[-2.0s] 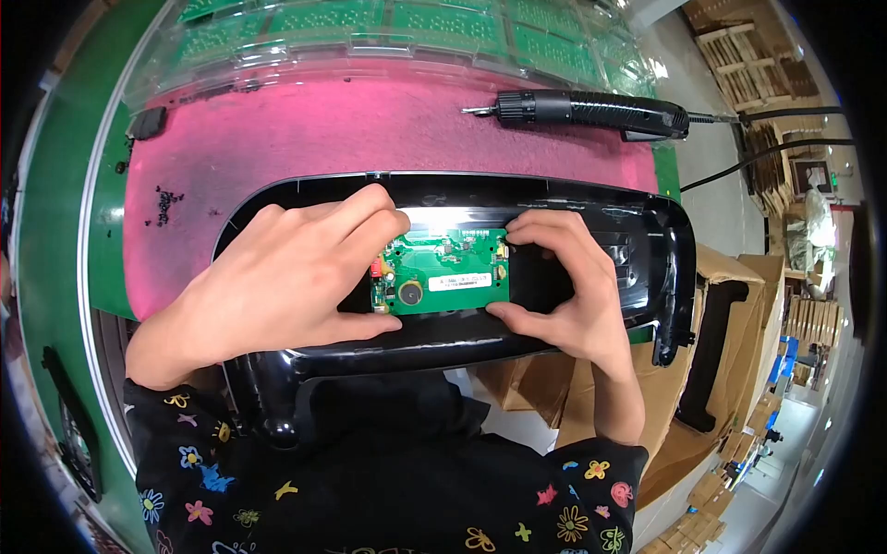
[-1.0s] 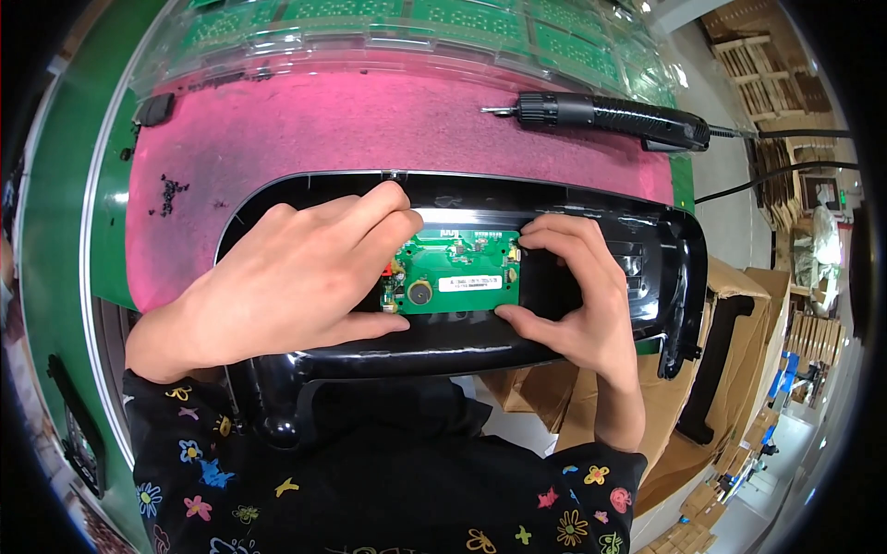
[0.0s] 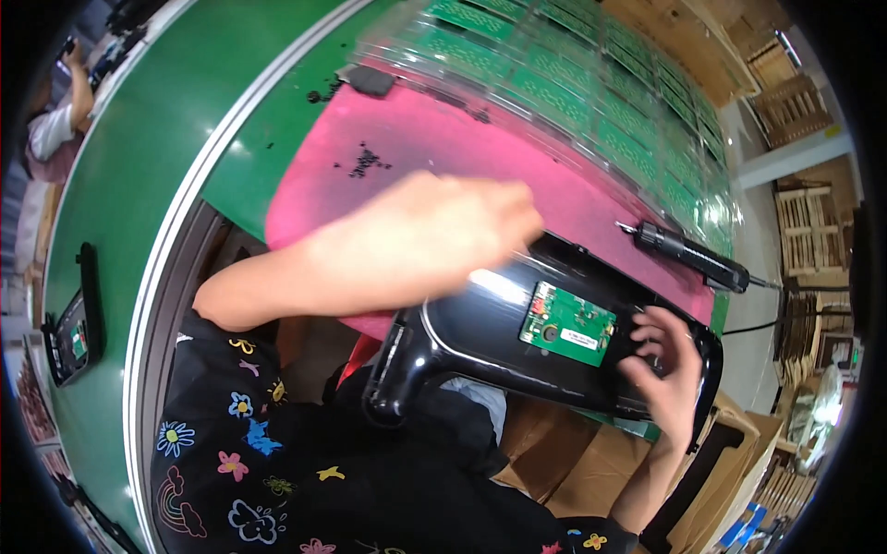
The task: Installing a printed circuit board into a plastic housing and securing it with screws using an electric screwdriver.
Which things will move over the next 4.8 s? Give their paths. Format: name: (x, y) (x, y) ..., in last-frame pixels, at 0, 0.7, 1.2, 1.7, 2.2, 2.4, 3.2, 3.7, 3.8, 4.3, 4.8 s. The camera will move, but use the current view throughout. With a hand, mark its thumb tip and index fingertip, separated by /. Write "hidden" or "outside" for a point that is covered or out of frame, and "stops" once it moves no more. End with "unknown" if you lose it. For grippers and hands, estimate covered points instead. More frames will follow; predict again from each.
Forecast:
black electric screwdriver: (690, 256) (710, 218) (751, 294) (774, 413) (763, 407) (770, 403) (745, 371) (737, 345) (737, 343) (747, 395) (743, 403)
bunch of small black screws: (364, 162) (377, 166) (597, 223) (602, 298) (601, 310) (604, 304) hidden hidden hidden hidden hidden
left hand: (497, 254)/(510, 225) (363, 165)/(376, 149) (577, 220)/(592, 206) (578, 287)/(590, 284) (568, 303)/(584, 288) (581, 311)/(605, 291) (531, 335)/(545, 321) (513, 324)/(529, 316) (515, 324)/(529, 318) (569, 338)/(575, 332) (576, 326)/(577, 328)
right hand: (624, 366)/(651, 311) (718, 209)/(737, 206) (822, 301)/(801, 238) unknown

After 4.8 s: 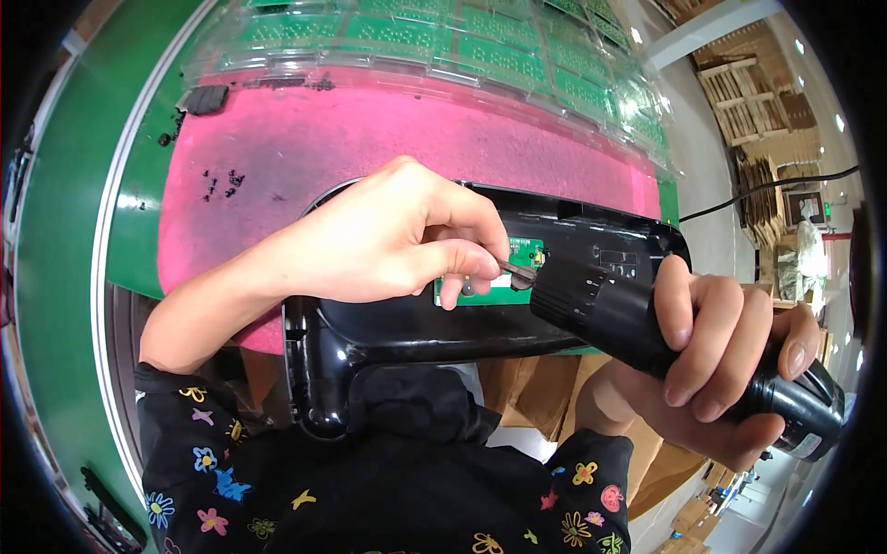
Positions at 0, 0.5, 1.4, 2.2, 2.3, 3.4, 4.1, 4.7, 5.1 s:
black electric screwdriver: (672, 339) (680, 343) (629, 304) (624, 254) (624, 246) (662, 338) (632, 319) (615, 330) (613, 343)
left hand: (483, 266)/(487, 268) (466, 238)/(479, 232) (458, 193)/(443, 175) (453, 200)/(448, 179) (454, 199)/(449, 178) (463, 264)/(471, 244) (475, 233)/(453, 216) (443, 237)/(466, 217) (444, 236)/(467, 217)
right hand: (757, 455)/(793, 361) (762, 444)/(791, 352) (611, 361)/(632, 255) (563, 268)/(567, 184) (562, 265)/(561, 180) (771, 438)/(788, 341) (611, 382)/(623, 275) (523, 434)/(545, 323) (520, 442)/(524, 351)

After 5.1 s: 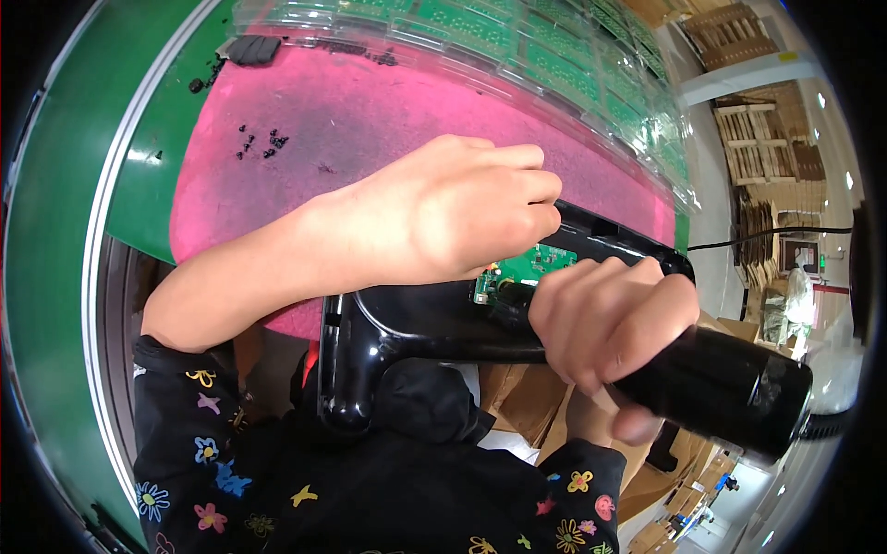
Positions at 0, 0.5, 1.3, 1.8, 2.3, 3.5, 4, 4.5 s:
black plastic housing: (513, 285) (513, 285) (513, 285) (513, 285) (514, 285) hidden (53, 216) (42, 328)
green circuit board: (525, 274) (525, 274) (525, 274) (525, 274) (528, 278) hidden hidden (45, 341)
black electric screwdriver: (651, 357) (673, 348) (701, 344) (697, 332) (663, 198) (641, 192) stops
black plastic housing: hidden hidden (709, 414) (709, 414) (709, 414) (683, 398) (683, 384) (686, 355)
left hand: (498, 237)/(525, 222) (503, 268)/(510, 247) (490, 251)/(554, 206) (493, 246)/(556, 203) (482, 203)/(500, 167) unknown
right hand: (586, 440)/(615, 357) (718, 431)/(739, 345) (725, 363)/(726, 302) (719, 350)/(707, 289) (713, 236)/(696, 213) (659, 401)/(674, 409) (679, 401)/(688, 405) (667, 387)/(686, 397)

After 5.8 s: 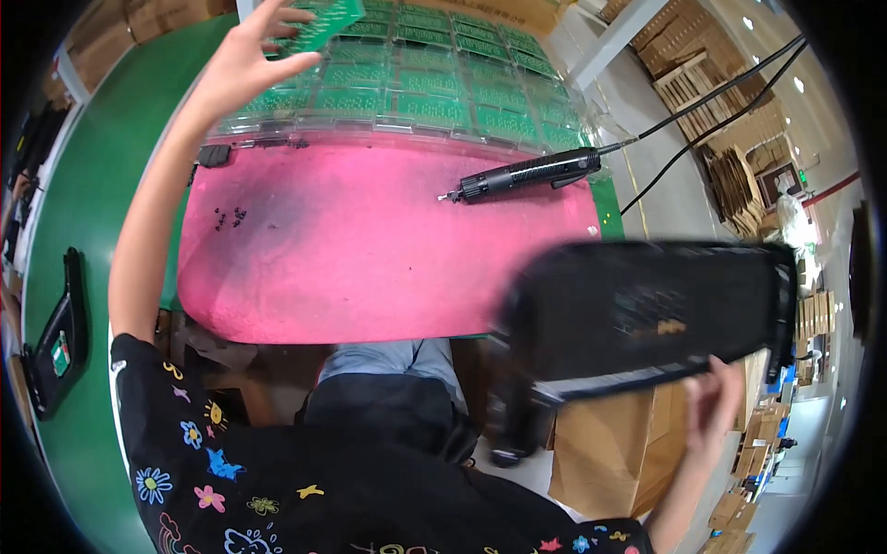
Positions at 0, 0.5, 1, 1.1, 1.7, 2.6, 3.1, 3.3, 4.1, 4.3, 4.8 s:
black electric screwdriver: (529, 175) (529, 175) (529, 175) (529, 175) (529, 175) (529, 175) (529, 175) (529, 175) (529, 175) (529, 175) (540, 145)
black plastic housing: (644, 319) (410, 285) stops
green circuit board: (322, 22) (407, 183) (386, 249) (392, 251) (426, 248) (404, 268) stops
left hand: (307, 54)/outside (399, 159)/(423, 137) (390, 221)/(415, 217) (390, 224)/(417, 225) (364, 274)/(401, 192) (352, 315)/(360, 247) (349, 319)/(361, 248) (347, 320)/(361, 247) (352, 298)/(352, 249) (277, 227)/(274, 195) (235, 229)/(244, 216)
right hand: (716, 356)/(720, 353) (507, 319)/(520, 290) (447, 240)/(455, 210) (458, 242)/(464, 216) (508, 248)/(505, 239) (457, 299)/(455, 238) (457, 300)/(455, 240) (457, 300)/(455, 239) (466, 301)/(463, 227) (518, 239)/(531, 174) (565, 118)/(599, 103)

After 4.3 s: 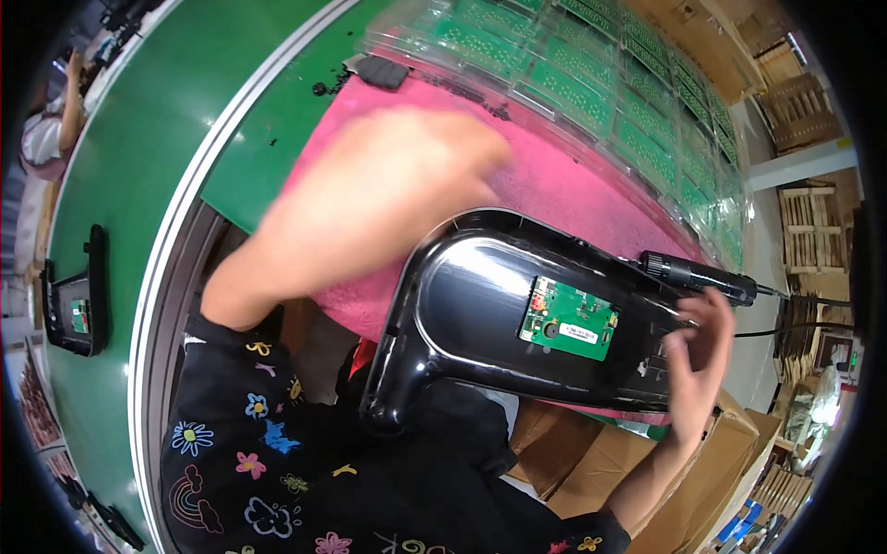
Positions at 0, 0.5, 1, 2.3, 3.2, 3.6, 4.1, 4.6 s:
black electric screwdriver: (697, 277) (719, 251) (743, 282) (733, 426) (736, 367) (749, 355) (734, 422) (716, 434)
bunch of small black screws: (393, 165) (410, 169) (517, 193) (616, 318) hidden hidden hidden (590, 332)
left hand: (465, 211)/(480, 170) (389, 170)/(407, 161) (494, 188)/(512, 178) (600, 305)/(591, 276) (523, 311)/(551, 304) (513, 309)/(542, 304) (566, 303)/(592, 301) (588, 321)/(601, 319)
right hand: (667, 339)/(707, 283) (757, 251)/(782, 250) (797, 291)/(790, 243) (742, 527)/(810, 449) (731, 361)/(756, 317) (679, 332)/(711, 295) (756, 486)/(783, 435) (746, 524)/(784, 462)

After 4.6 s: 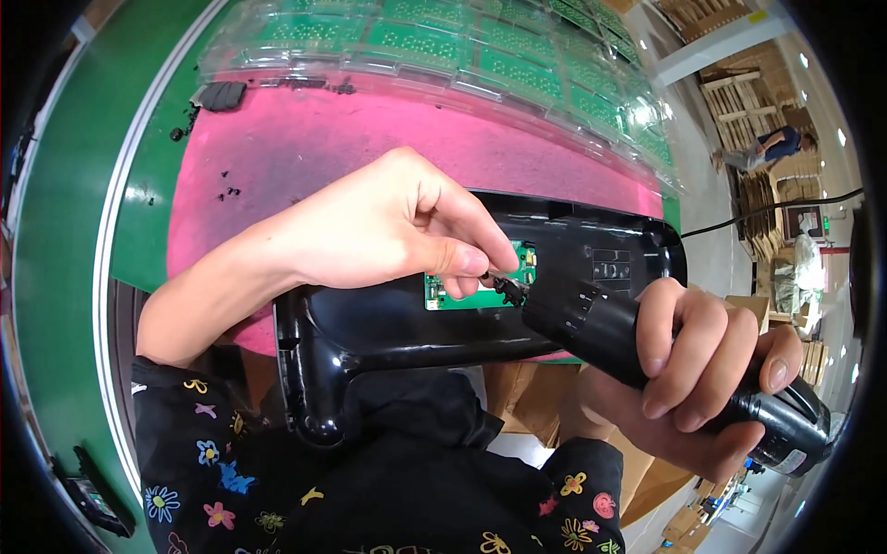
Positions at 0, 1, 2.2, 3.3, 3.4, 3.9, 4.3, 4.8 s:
black electric screwdriver: (669, 360) (662, 319) (623, 299) (606, 322) (594, 333) (591, 337) (586, 341) (675, 365)
left hand: (486, 269)/(504, 262) (465, 211)/(484, 199) (446, 228)/(435, 201) (454, 177)/(501, 154) (462, 178)/(506, 154) (464, 188)/(506, 156) (449, 244)/(501, 209) (475, 297)/(525, 255)
right hand: (745, 458)/(776, 374) (731, 386)/(748, 293) (639, 334)/(642, 214) (576, 366)/(597, 266) (527, 393)/(563, 304) (491, 417)/(502, 335) (575, 422)/(597, 302) (746, 468)/(782, 366)

